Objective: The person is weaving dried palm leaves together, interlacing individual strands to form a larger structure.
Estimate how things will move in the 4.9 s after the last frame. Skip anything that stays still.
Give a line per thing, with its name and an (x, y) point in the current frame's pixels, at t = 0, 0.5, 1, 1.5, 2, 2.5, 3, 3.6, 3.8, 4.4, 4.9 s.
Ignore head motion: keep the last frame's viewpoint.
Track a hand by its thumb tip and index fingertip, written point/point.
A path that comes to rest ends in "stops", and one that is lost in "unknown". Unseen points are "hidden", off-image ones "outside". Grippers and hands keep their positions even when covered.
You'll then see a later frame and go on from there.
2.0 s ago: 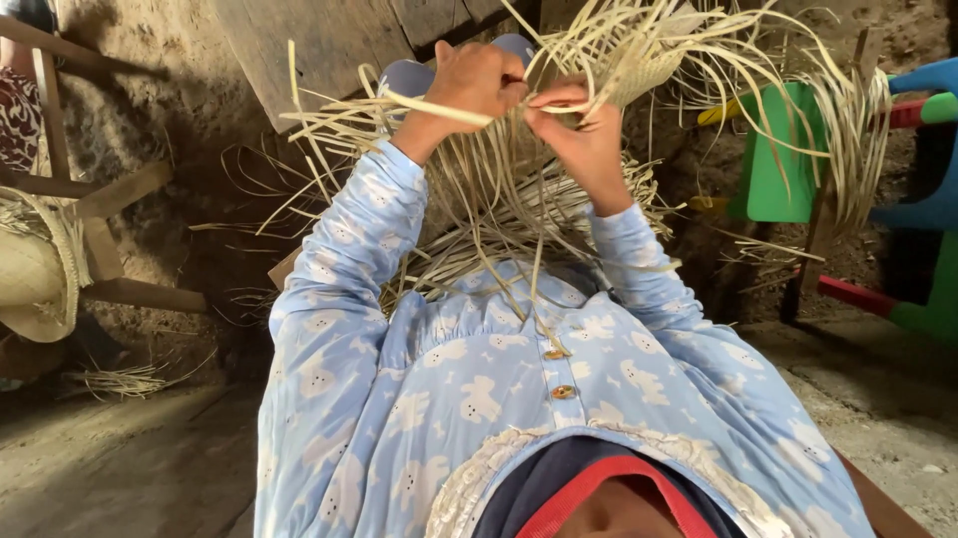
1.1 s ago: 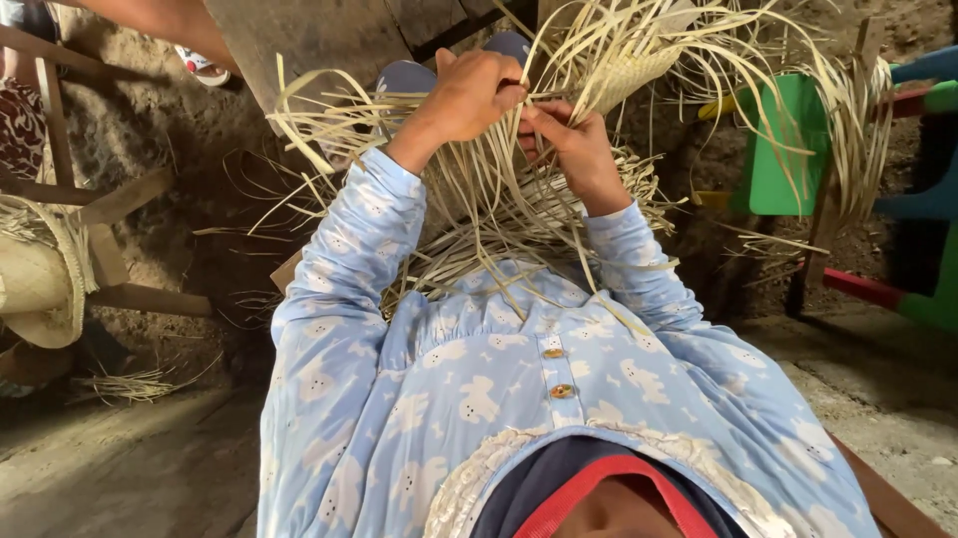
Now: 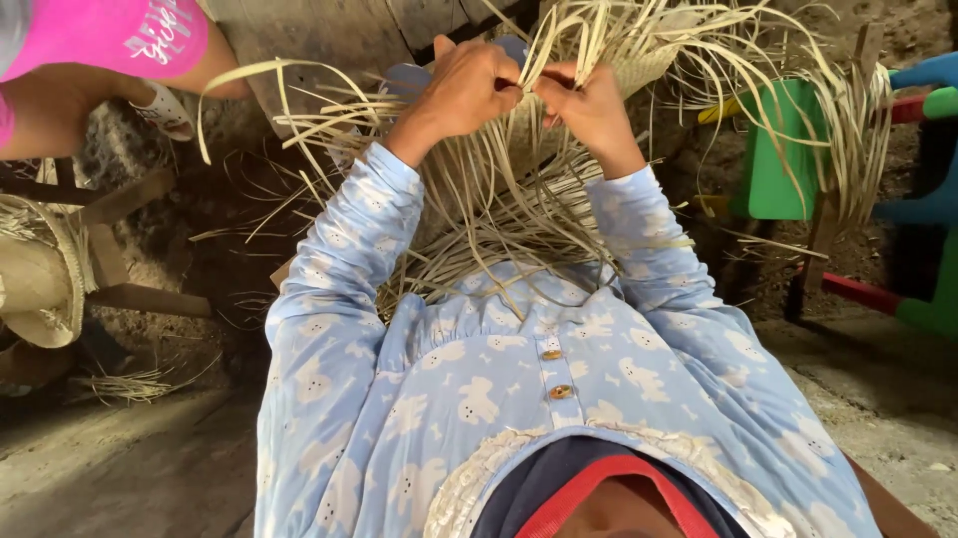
left hand: (511, 85)/(493, 97) (516, 84)/(495, 102) (525, 81)/(501, 90) (531, 88)/(505, 100) (531, 82)/(501, 84) (534, 91)/(510, 103) (520, 90)/(500, 97) (534, 86)/(506, 87) (534, 86)/(512, 91) (539, 87)/(512, 84) (546, 87)/(518, 88)
right hand: (535, 80)/(528, 79) (520, 113)/(520, 106) (525, 115)/(527, 106) (530, 132)/(534, 119) (540, 117)/(533, 119) (542, 105)/(541, 122) (541, 79)/(533, 76) (529, 115)/(529, 111) (544, 111)/(549, 105) (542, 109)/(552, 101) (538, 114)/(541, 114)

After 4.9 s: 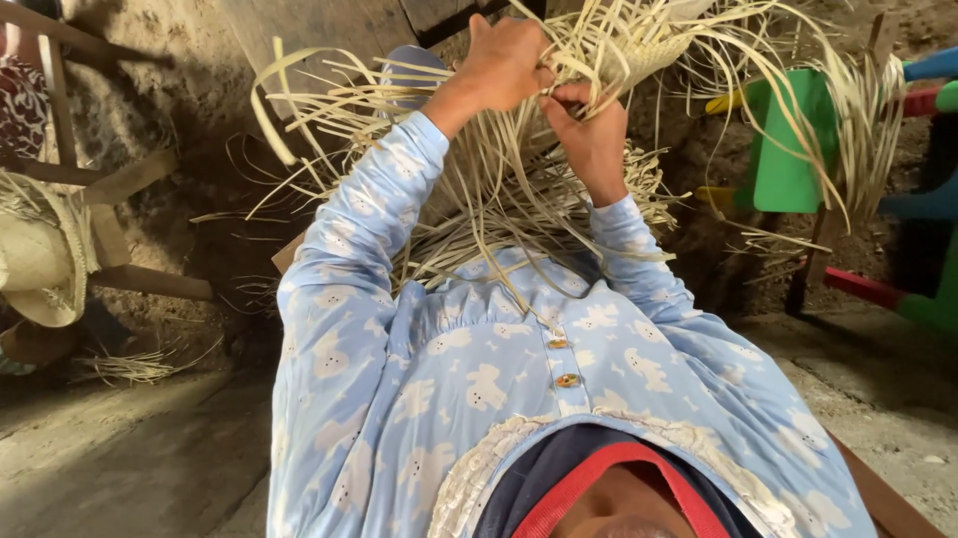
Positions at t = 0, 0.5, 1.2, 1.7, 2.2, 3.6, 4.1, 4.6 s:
left hand: (554, 74)/(525, 75) (549, 91)/(529, 89) (541, 71)/(515, 69) (553, 71)/(530, 70) (556, 72)/(533, 68) (559, 72)/(533, 78) (559, 75)/(538, 69) (558, 96)/(542, 89)
right hand: (545, 101)/(549, 102) (568, 77)/(570, 75) (561, 78)/(558, 82) (553, 100)/(559, 92) (553, 101)/(561, 111) (549, 104)/(547, 102) (567, 104)/(563, 99) (578, 75)/(576, 93)

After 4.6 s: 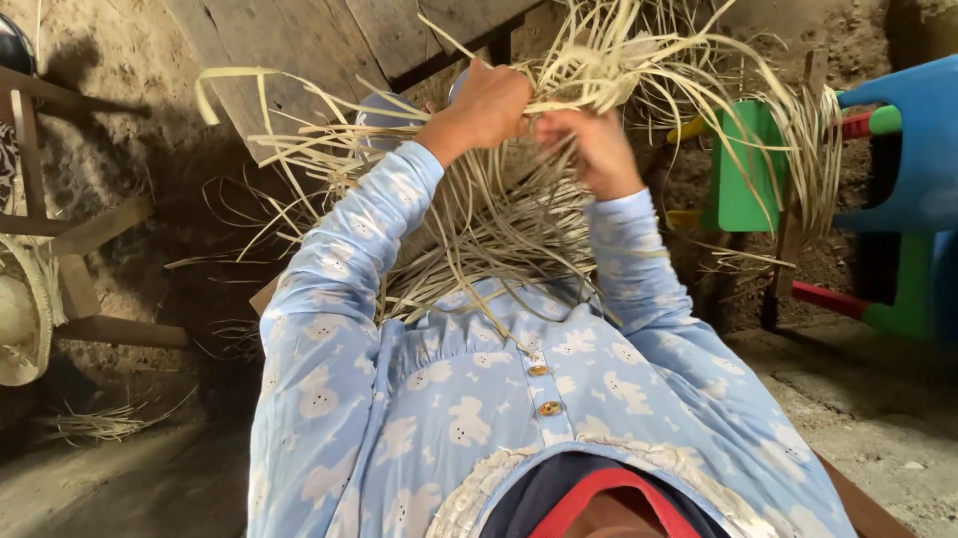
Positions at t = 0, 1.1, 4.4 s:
partly woven palm leaf mat: (494, 172) (487, 167) (507, 157)
left hand: (531, 127)/(515, 121) (523, 102)/(504, 108) unknown
right hand: (547, 108)/(546, 124) (524, 134)/(521, 132) (537, 105)/(535, 105)

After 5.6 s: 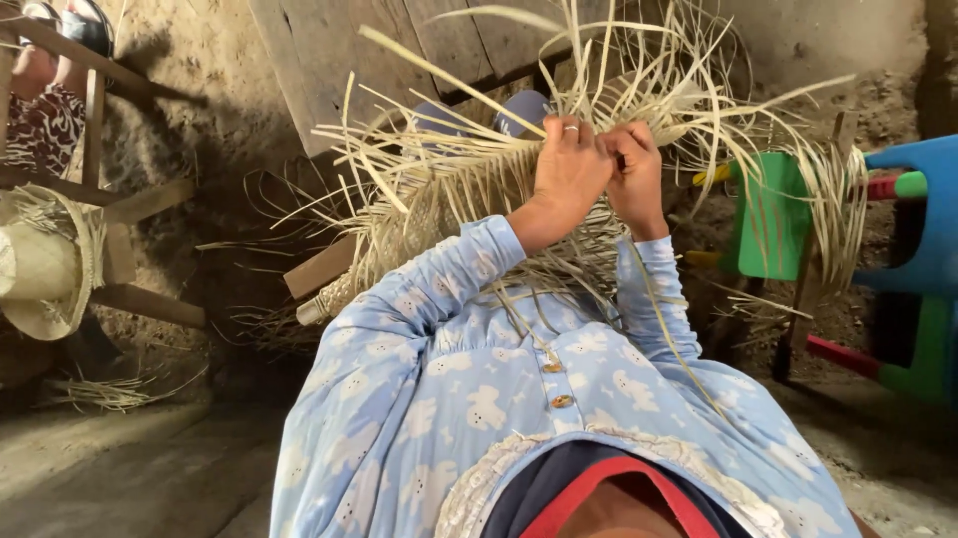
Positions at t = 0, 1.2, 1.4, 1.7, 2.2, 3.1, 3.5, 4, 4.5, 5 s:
partly woven palm leaf mat: (501, 194) (505, 187) (517, 186) (523, 189) (510, 185) (522, 173) (532, 172) (528, 179) stops
left hand: (582, 155)/(580, 149) (311, 45)/(293, 85) (463, 70)/(460, 63) (559, 114)/(550, 115) (530, 129)/(535, 131) (519, 106)/(530, 110) (537, 109)/(525, 127) (527, 110)/(507, 130) (528, 116)/(515, 131) (541, 123)/(538, 143)
right hand: (600, 142)/(596, 149) (585, 135)/(585, 136) (588, 132)/(588, 126) (586, 136)/(588, 128) (562, 126)/(560, 117) (551, 97)/(549, 93) (554, 93)/(552, 91) (553, 119)/(557, 122) (545, 149)/(542, 142) (547, 145)/(542, 149)

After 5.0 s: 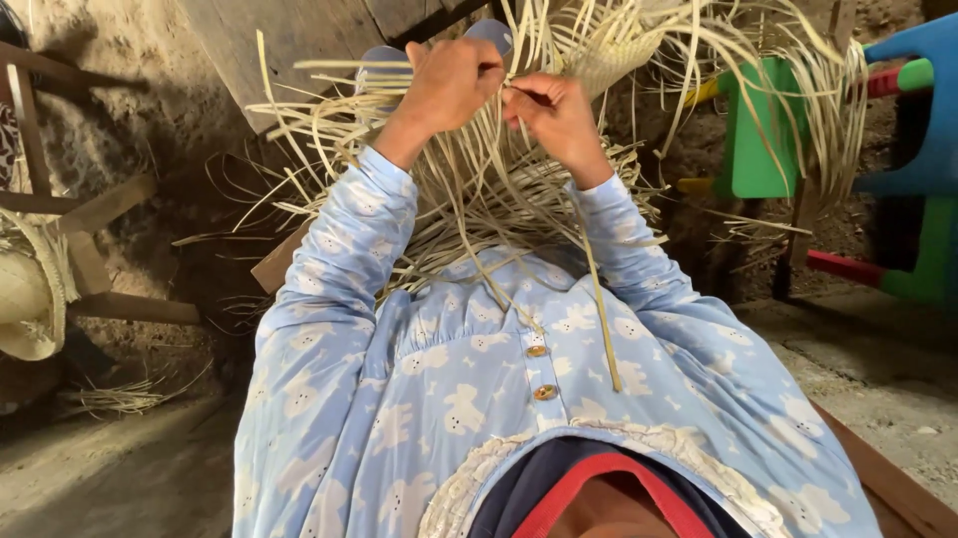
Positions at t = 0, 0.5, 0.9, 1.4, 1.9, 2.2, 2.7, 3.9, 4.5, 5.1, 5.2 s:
left hand: (493, 69)/(492, 93) (472, 76)/(481, 103) (487, 70)/(490, 99) (498, 63)/(491, 92) (494, 58)/(488, 85) (508, 62)/(488, 80) (510, 65)/(485, 83) (506, 75)/(490, 90) (514, 68)/(485, 76) (516, 59)/(487, 69) (521, 63)/(489, 67)
right hand: (501, 94)/(497, 100) (583, 11)/outside (520, 41)/(521, 62) (518, 49)/(527, 32) (512, 96)/(509, 89) (503, 99)/(502, 91) (659, 140)/(644, 153) (543, 45)/(556, 77) (516, 94)/(513, 89) (545, 78)/(536, 76) (534, 90)/(528, 97)

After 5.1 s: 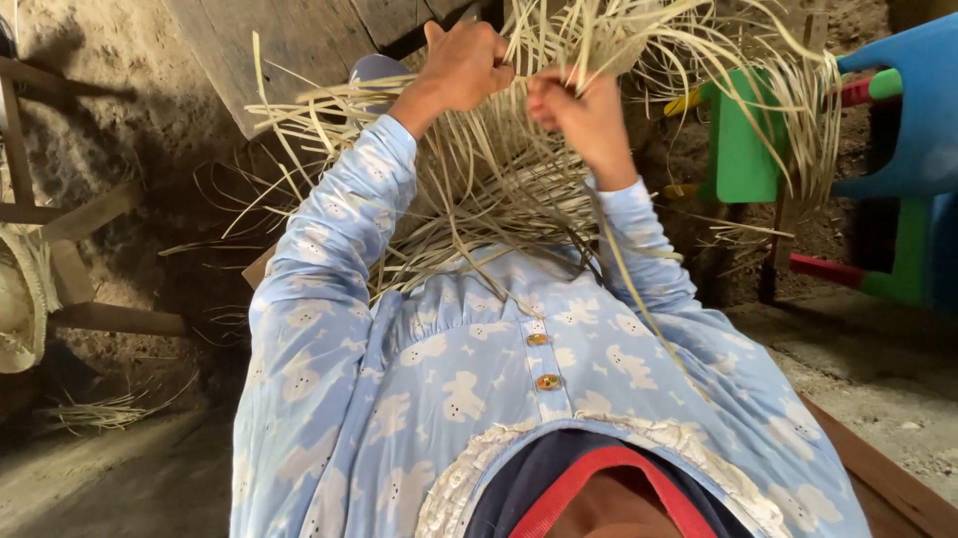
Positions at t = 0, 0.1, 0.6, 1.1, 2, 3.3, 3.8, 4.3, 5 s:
partly woven palm leaf mat: (484, 142) (483, 144) (492, 144) (491, 144) (488, 145) (501, 142) (499, 154) stops
left hand: (509, 69)/(481, 78) (515, 73)/(484, 77) (515, 94)/(491, 98) (517, 90)/(498, 93) (522, 76)/(493, 79) (525, 101)/(505, 97) (534, 97)/(508, 103) stops
right hand: (539, 86)/(530, 85) (528, 99)/(522, 105) (540, 66)/(542, 80) (527, 63)/(532, 71) (564, 82)/(558, 77) (542, 76)/(544, 78) (547, 92)/(545, 99) (543, 95)/(545, 90) (549, 86)/(554, 83)

